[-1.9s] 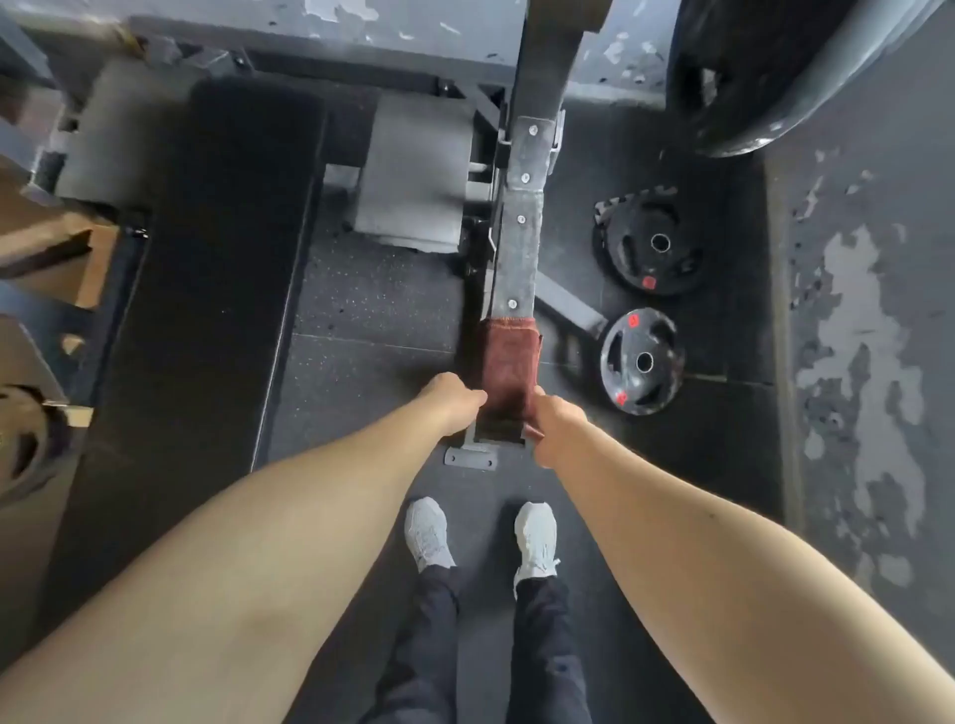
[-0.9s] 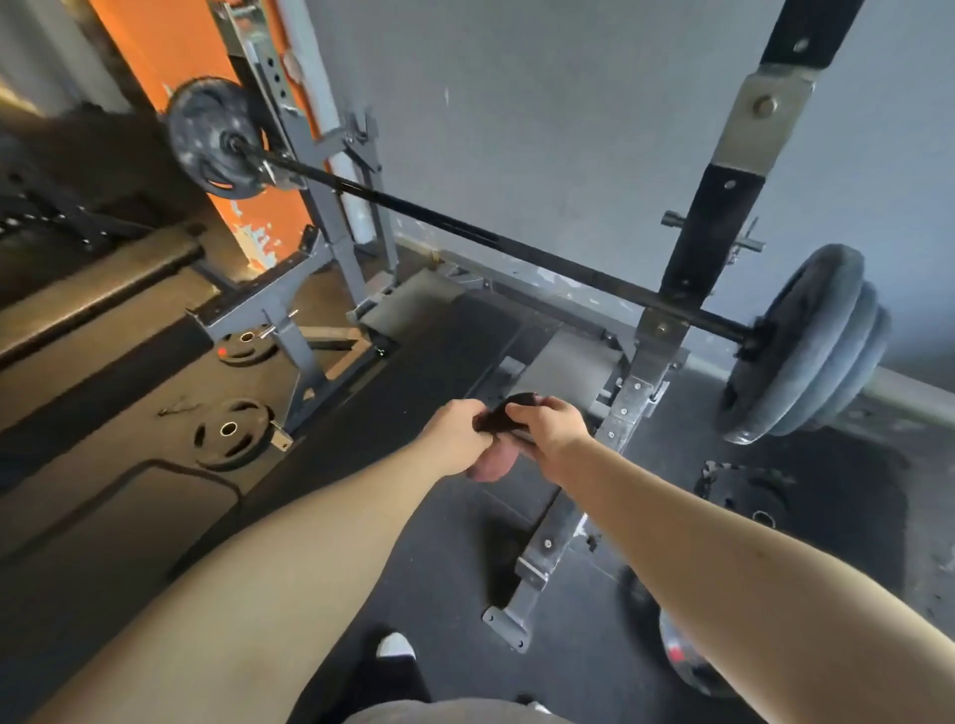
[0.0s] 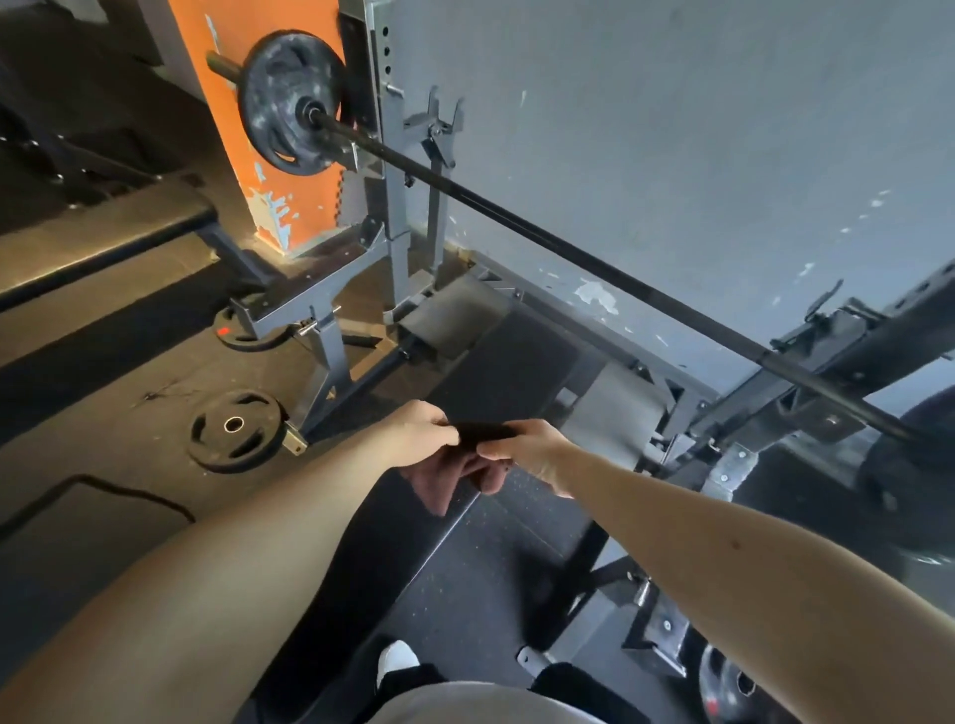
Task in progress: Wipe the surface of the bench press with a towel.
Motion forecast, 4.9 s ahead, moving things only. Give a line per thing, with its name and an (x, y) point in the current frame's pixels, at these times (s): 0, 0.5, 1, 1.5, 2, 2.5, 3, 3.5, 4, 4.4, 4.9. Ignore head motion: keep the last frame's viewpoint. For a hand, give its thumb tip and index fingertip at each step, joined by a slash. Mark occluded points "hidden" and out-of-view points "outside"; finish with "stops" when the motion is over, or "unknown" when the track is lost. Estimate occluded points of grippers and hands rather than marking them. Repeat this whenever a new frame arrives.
reddish-brown towel: (457, 466) (443, 424) (475, 397) (520, 393) (497, 409) (386, 530) (322, 570) (277, 659) (280, 679) (249, 658) (269, 667)
left hand: (457, 435)/(452, 446) (426, 395)/(429, 402) (472, 373)/(465, 376) (517, 378)/(519, 381) (480, 401)/(484, 405) (336, 563)/(342, 561) (273, 664)/(281, 659) (246, 708)/(257, 717) (258, 703)/(261, 703) stops
right hand: (483, 450)/(485, 445) (449, 408)/(451, 421) (480, 382)/(470, 387) (513, 382)/(503, 383) (496, 402)/(493, 403) (393, 526)/(391, 516) (328, 575)/(321, 568) (300, 692)/(284, 671) (304, 715)/(274, 695) (277, 671)/(247, 658) (300, 690)/(271, 670)

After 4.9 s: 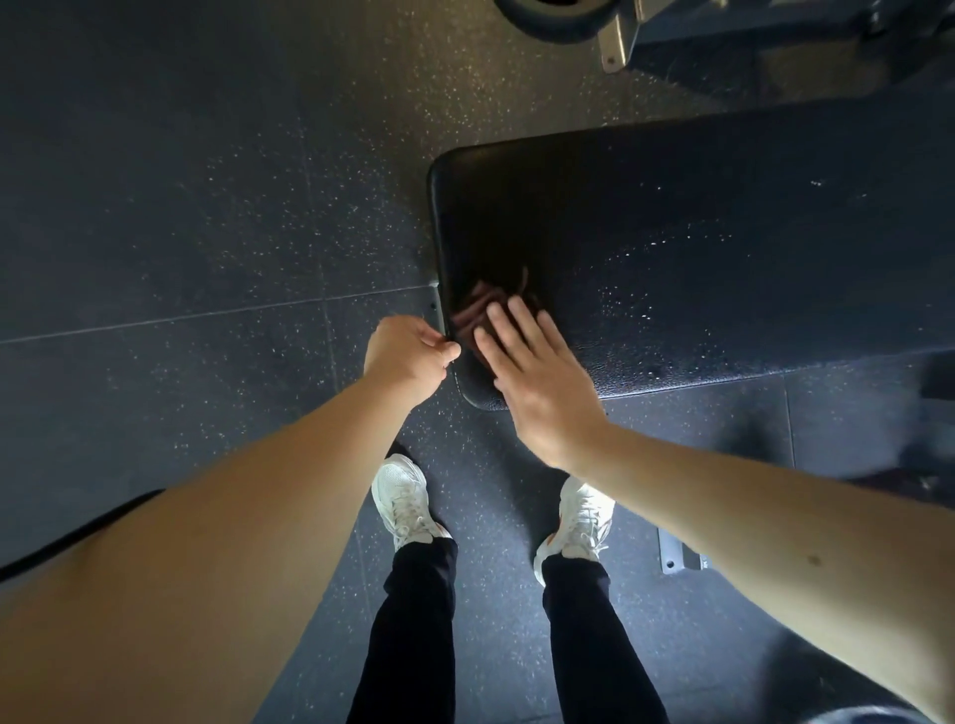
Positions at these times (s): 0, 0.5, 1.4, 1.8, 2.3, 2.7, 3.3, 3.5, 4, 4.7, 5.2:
reddish-brown towel: (486, 313) (458, 149) (606, 157) (490, 241) (617, 256) (580, 290) (552, 340) (710, 338) (561, 287) (561, 241) (577, 278)
left hand: (456, 345)/(449, 349) (456, 344)/(446, 356) (458, 342)/(452, 346) (457, 344)/(450, 350) (458, 344)/(450, 345) (457, 342)/(452, 347) (461, 351)/(455, 325) (495, 378)/(478, 322) (483, 372)/(481, 326) stops
right hand: (505, 376)/(488, 321) (454, 208)/(444, 144) (598, 222)/(599, 148) (469, 310)/(478, 241) (583, 329)/(606, 251) (588, 371)/(577, 293) (572, 419)/(554, 339) (688, 428)/(700, 344) (589, 356)/(557, 283) (581, 308)/(550, 233) (581, 358)/(572, 279)

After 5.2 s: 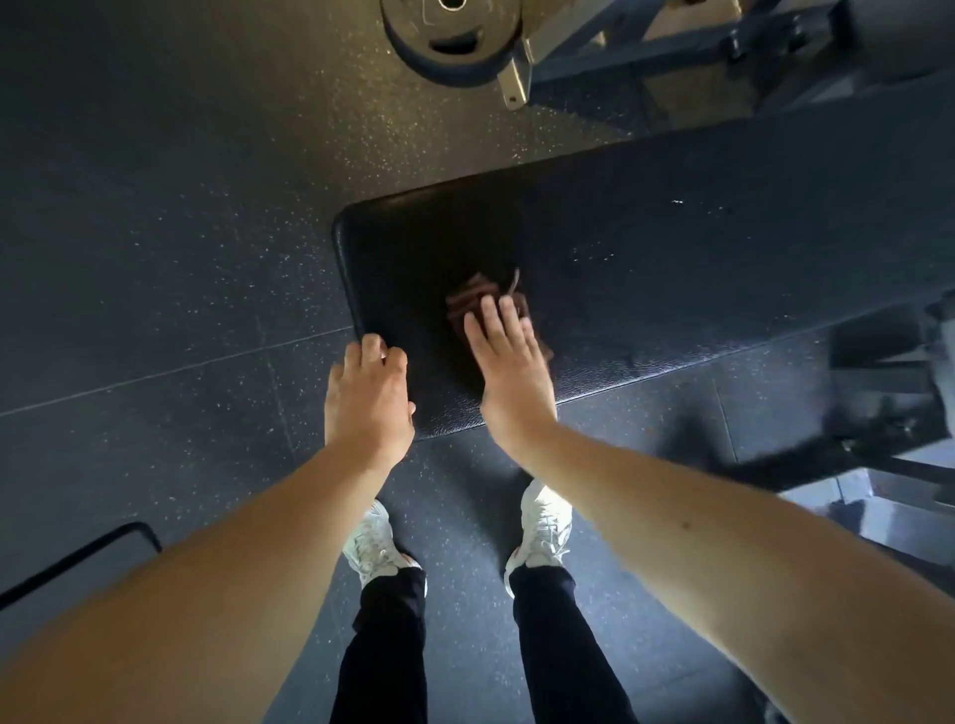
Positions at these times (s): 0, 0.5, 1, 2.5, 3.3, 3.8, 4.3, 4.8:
reddish-brown towel: (483, 306) (543, 246) (660, 306) (601, 231) (545, 299) (561, 294) (549, 290) (591, 196)
left hand: (410, 398)/(398, 355) (461, 367)/(447, 299) (476, 385)/(465, 330) (468, 334)/(448, 297) (535, 304)/(539, 309) (533, 304)/(518, 281) (467, 298)/(460, 256) (462, 310)/(448, 247)
right hand: (498, 378)/(477, 308) (538, 313)/(532, 238) (660, 379)/(653, 312) (586, 286)/(590, 223) (562, 298)/(562, 267) (602, 290)/(606, 253) (490, 337)/(506, 285) (540, 226)/(559, 179)

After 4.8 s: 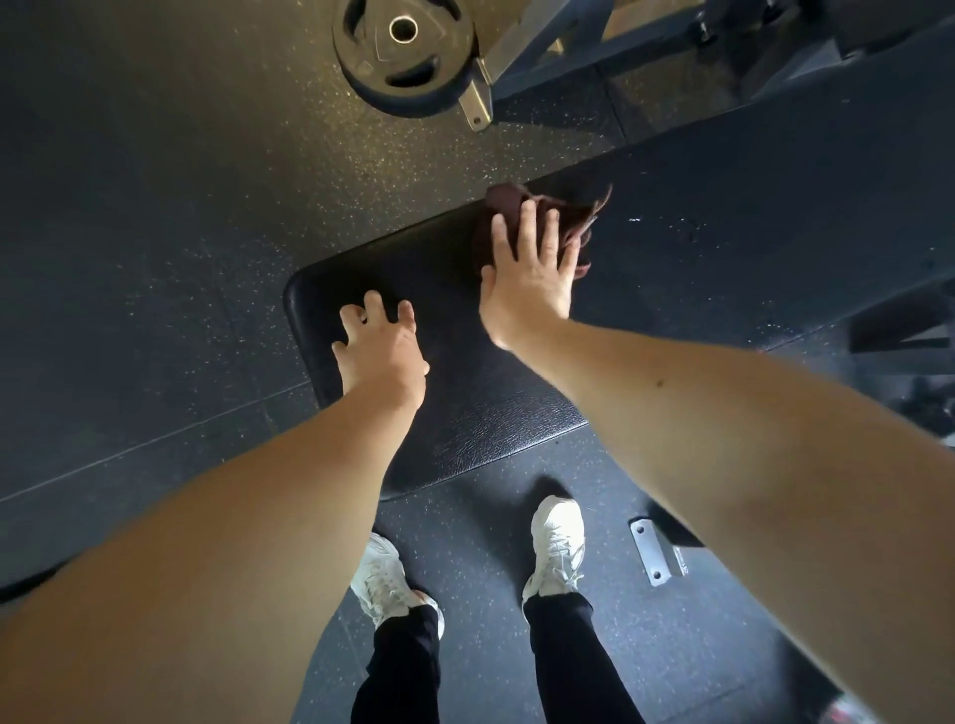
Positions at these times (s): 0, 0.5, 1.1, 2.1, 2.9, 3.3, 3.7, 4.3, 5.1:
reddish-brown towel: (537, 230) (549, 176) (511, 210) (588, 221) (420, 283) (587, 235) (550, 343) (615, 349) (650, 332)
left hand: (420, 361)/(399, 300) (419, 359)/(399, 296) (414, 356)/(399, 298) (422, 356)/(401, 297) (304, 345)/(299, 315) (405, 317)/(399, 292) (480, 317)/(473, 292) (567, 333)/(562, 302) (575, 328)/(565, 304)
right hand: (488, 267)/(503, 216) (526, 216)/(526, 165) (509, 261)/(491, 216) (551, 257)/(557, 214) (405, 350)/(389, 296) (547, 268)/(553, 220) (531, 400)/(531, 354) (592, 405)/(597, 354) (632, 387)/(635, 333)

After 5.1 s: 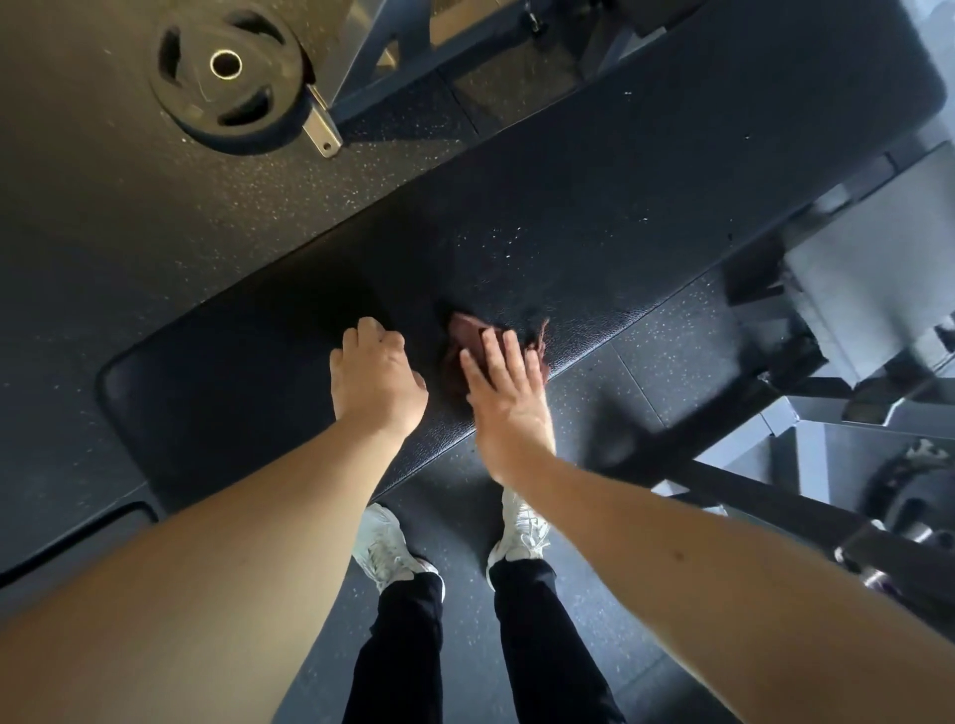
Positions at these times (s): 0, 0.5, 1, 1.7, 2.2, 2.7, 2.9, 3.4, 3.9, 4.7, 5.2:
reddish-brown towel: (491, 351) (461, 346) (497, 239) (471, 208) (445, 162) (418, 254) (498, 143) (479, 273) (523, 309) (574, 323) (614, 271)
left hand: (404, 368)/(394, 344) (388, 359)/(379, 337) (366, 351)/(357, 332) (355, 334)/(345, 322) (352, 312)/(338, 306) (360, 320)/(345, 311) (365, 318)/(347, 311) (401, 330)/(372, 293) (470, 331)/(458, 299) (512, 333)/(500, 317) (516, 323)/(500, 310)
right hand: (485, 407)/(476, 355) (452, 405)/(447, 347) (475, 283)/(481, 226) (448, 248)/(450, 196) (434, 195)/(425, 142) (419, 287)/(397, 241) (483, 175)/(480, 122) (480, 319)/(464, 272) (513, 358)/(507, 313) (562, 373)/(553, 330) (565, 312)/(592, 267)

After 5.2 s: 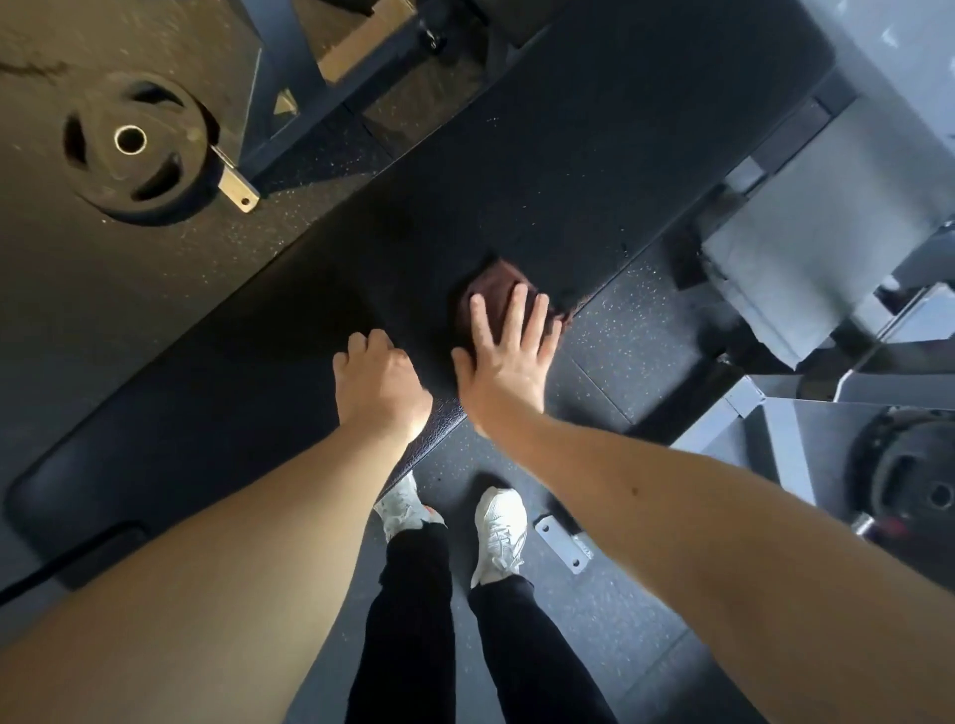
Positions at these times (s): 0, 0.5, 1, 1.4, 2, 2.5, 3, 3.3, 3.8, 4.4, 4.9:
reddish-brown towel: (506, 303) (508, 233) (451, 247) (412, 254) (422, 166) (431, 131) (372, 198) (459, 112) (497, 136) (522, 218) (550, 282)
left hand: (408, 377)/(394, 364) (368, 321)/(373, 312) (327, 284)/(332, 272) (309, 271)/(284, 247) (301, 264)/(288, 256) (309, 268)/(291, 256) (310, 274)/(292, 253) (314, 273)/(290, 249) (394, 256)/(372, 218) (430, 265)/(419, 233) (466, 261)/(460, 232)
right hand: (463, 353)/(484, 303) (462, 264)/(496, 222) (405, 287)/(442, 241) (355, 292)/(403, 242) (369, 204)/(411, 158) (392, 164)/(417, 122) (356, 244)/(352, 203) (414, 137)/(446, 98) (456, 164)/(484, 124) (487, 251)/(515, 204) (503, 321)/(541, 276)

